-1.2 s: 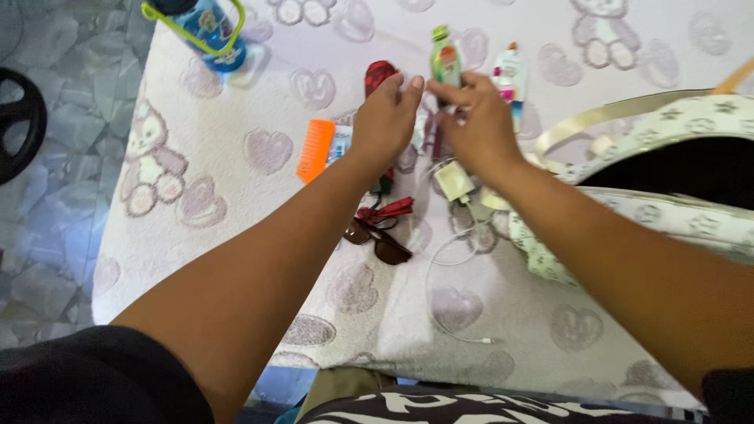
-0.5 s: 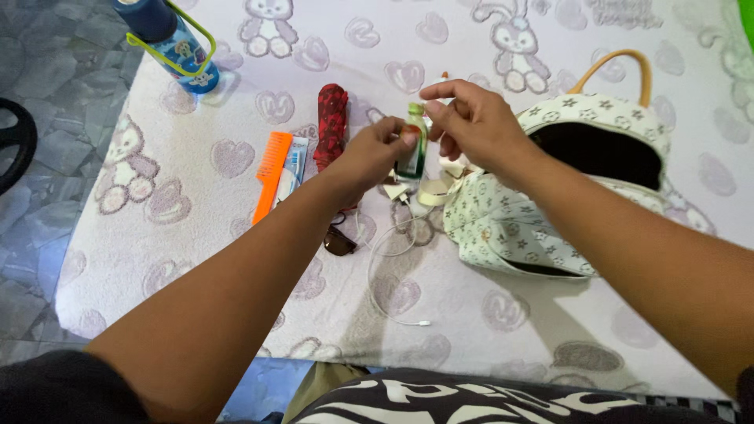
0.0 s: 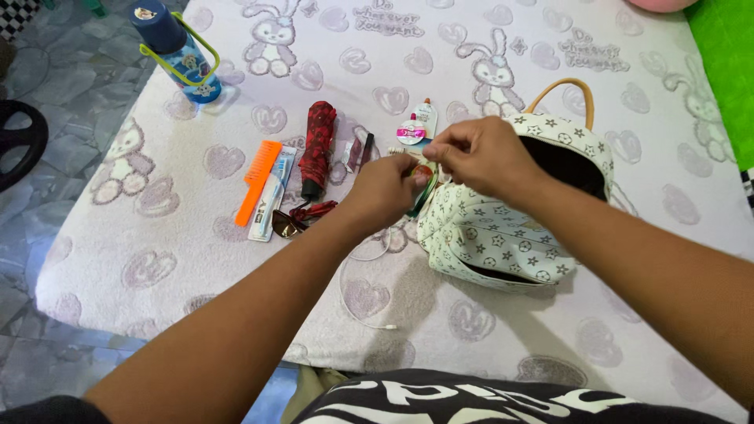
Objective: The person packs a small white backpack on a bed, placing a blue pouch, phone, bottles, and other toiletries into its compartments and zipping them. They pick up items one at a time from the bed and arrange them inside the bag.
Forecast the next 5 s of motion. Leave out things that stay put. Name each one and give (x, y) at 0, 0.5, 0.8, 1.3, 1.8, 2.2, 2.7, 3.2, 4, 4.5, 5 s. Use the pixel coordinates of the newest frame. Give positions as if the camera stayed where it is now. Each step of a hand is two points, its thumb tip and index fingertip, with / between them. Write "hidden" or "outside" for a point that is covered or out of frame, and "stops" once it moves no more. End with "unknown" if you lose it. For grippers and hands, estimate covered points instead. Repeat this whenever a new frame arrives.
small green bottle: (422, 186) (441, 208) (444, 222) (473, 204) (496, 218) (508, 219) (557, 260) (555, 257) (501, 254) (493, 253) hidden
small white patterned backpack: (518, 206) (518, 206) (518, 206) (518, 206) (518, 206) (518, 206) (520, 196) (511, 187) (516, 187) stops
left hand: (426, 177)/(419, 172) (448, 192)/(458, 197) (457, 206)/(456, 210) (465, 187)/(473, 203) (491, 217)/(491, 221) (501, 222)/(498, 220) (495, 255)/(493, 247) (482, 252)/(482, 253) (488, 263)/(485, 240) (479, 252)/(480, 247) (477, 257)/(475, 253)
right hand: (427, 152)/(432, 160) (446, 151)/(475, 172) (457, 168)/(479, 191) (499, 179)/(496, 184) (516, 175)/(537, 206) (528, 192)/(538, 205) (565, 256)/(578, 246) (566, 256)/(573, 247) (513, 260)/(524, 249) (508, 263)/(500, 254) (487, 263)/(492, 268)

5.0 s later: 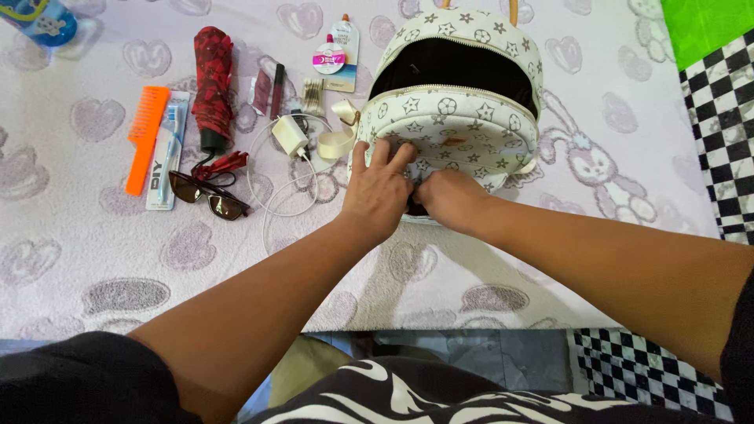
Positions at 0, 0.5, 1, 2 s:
small white patterned backpack: (449, 118) (454, 121) (456, 129) (414, 142)
left hand: (402, 202)/(401, 198) (397, 221)/(405, 202) (353, 232)/(364, 193) (172, 208)/(165, 160)
right hand: (418, 205)/(425, 210) (439, 215)/(416, 212) (411, 220)/(387, 203) (288, 135)/(273, 113)

